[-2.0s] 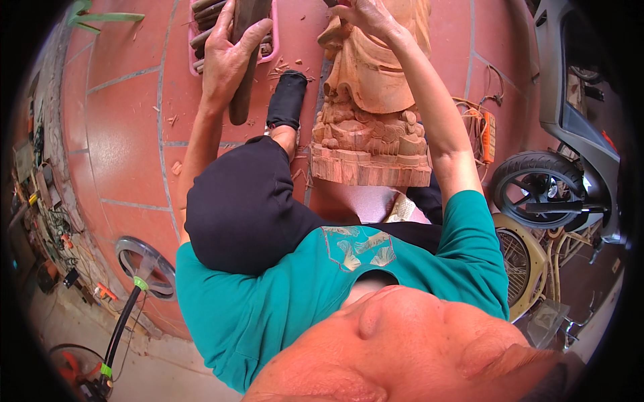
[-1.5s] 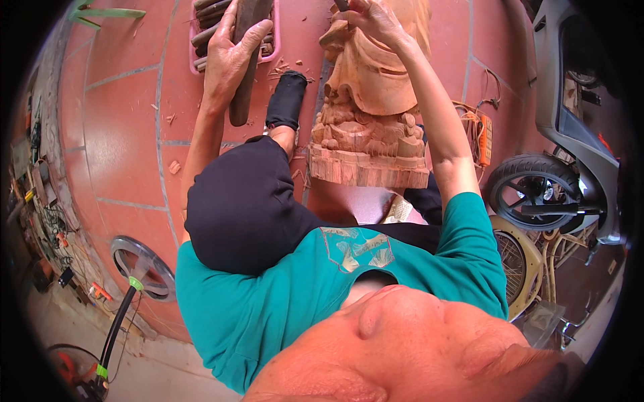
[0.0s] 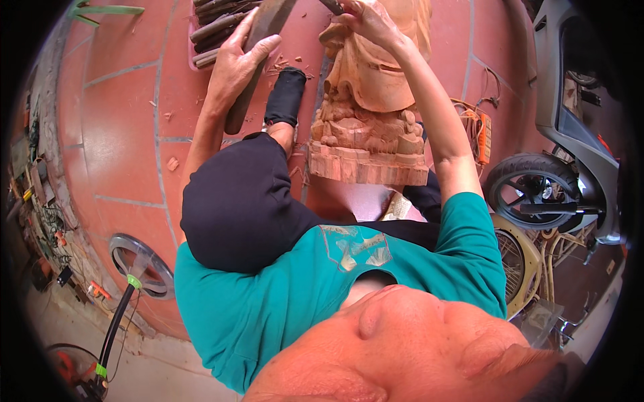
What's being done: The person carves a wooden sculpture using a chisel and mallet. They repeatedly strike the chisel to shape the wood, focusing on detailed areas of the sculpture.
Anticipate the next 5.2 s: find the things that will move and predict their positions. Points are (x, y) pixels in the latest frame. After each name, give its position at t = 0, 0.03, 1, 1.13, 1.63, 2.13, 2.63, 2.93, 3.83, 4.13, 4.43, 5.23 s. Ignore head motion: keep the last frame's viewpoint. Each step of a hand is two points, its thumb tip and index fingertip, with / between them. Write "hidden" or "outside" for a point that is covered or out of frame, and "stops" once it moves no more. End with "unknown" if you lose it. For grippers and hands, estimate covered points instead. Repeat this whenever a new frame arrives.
long dark wooden mallet: (264, 34) (261, 32) (273, 35) (268, 35) (258, 32) (255, 36) (257, 32) (274, 36) (261, 30) (267, 28) (278, 28) (280, 24)
wood-handled chisel: (337, 9) (338, 9) (334, 9) (337, 8) (337, 10) (347, 9) (340, 7) (343, 8) (354, 3) stops
left hand: (278, 35)/(263, 6) (274, 35)/(260, 6) (286, 38)/(265, 5) (284, 38)/(266, 7) (276, 38)/(254, 8) (266, 41)/(250, 15) (275, 36)/(252, 3) (287, 39)/(270, 6) (279, 34)/(261, 4) (285, 35)/(265, 3) (296, 34)/outside (301, 27)/outside
right hand: (339, 19)/(340, 11) (339, 20)/(341, 12) (330, 24)/(340, 12) (332, 27)/(343, 14) (332, 26)/(345, 15) (347, 14)/(347, 5) (340, 14)/(344, 7) (344, 15)/(352, 9) (359, 2)/outside (345, 3)/outside stops

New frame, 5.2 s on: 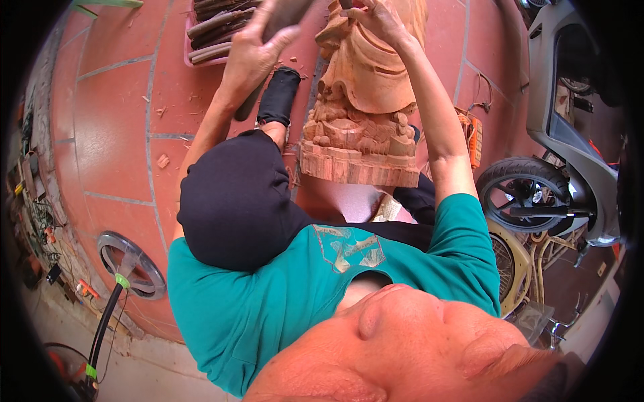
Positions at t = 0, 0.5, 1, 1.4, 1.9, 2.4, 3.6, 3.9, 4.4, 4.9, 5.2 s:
long dark wooden mallet: (278, 25) (275, 31) (258, 25) (268, 25) (268, 23) (251, 2) (257, 4) (264, 4) (252, 3) (257, 6) (262, 8)
wood-handled chisel: (347, 5) (351, 7) (363, 4) (359, 3) (362, 3) outside (352, 7) (354, 8) (352, 6) (379, 9) (401, 14)
left hand: (299, 29)/outside (294, 36)/(278, 1) (273, 29)/(257, 1) (288, 31)/outside (286, 29)/outside outside outside outside outside outside outside
right hand: (344, 8)/(340, 0) (354, 12)/(349, 4) (363, 7)/(364, 2) (355, 6)/outside (359, 4)/outside (355, 2)/outside outside (347, 1)/outside outside (360, 17)/(368, 15) (382, 13)/(389, 9)

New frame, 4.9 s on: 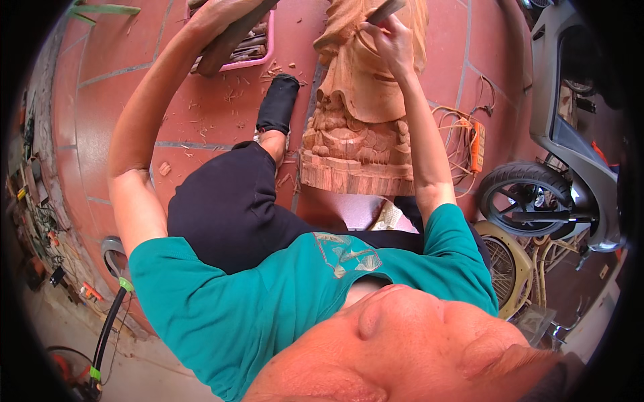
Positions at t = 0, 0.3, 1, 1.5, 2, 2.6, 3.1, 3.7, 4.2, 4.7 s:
long dark wooden mallet: (254, 14) (258, 16) (271, 24) (269, 18) (259, 20) (267, 8) (280, 4) (282, 1) outside (289, 10)
wood-handled chisel: (380, 14) (402, 19) (393, 15) (399, 14) (351, 1) outside outside outside outside (346, 2)
left hand: outside outside (302, 1)/outside (291, 18)/outside (282, 20)/outside (275, 22)/outside (294, 22)/outside (295, 16)/outside (299, 15)/outside (301, 25)/outside
right hand: (360, 23)/(369, 20) (383, 18)/(390, 14) (369, 15)/(377, 14) (380, 9)/(388, 7) outside (344, 6)/outside (342, 9)/outside (340, 12)/outside (343, 12)/outside (349, 14)/outside

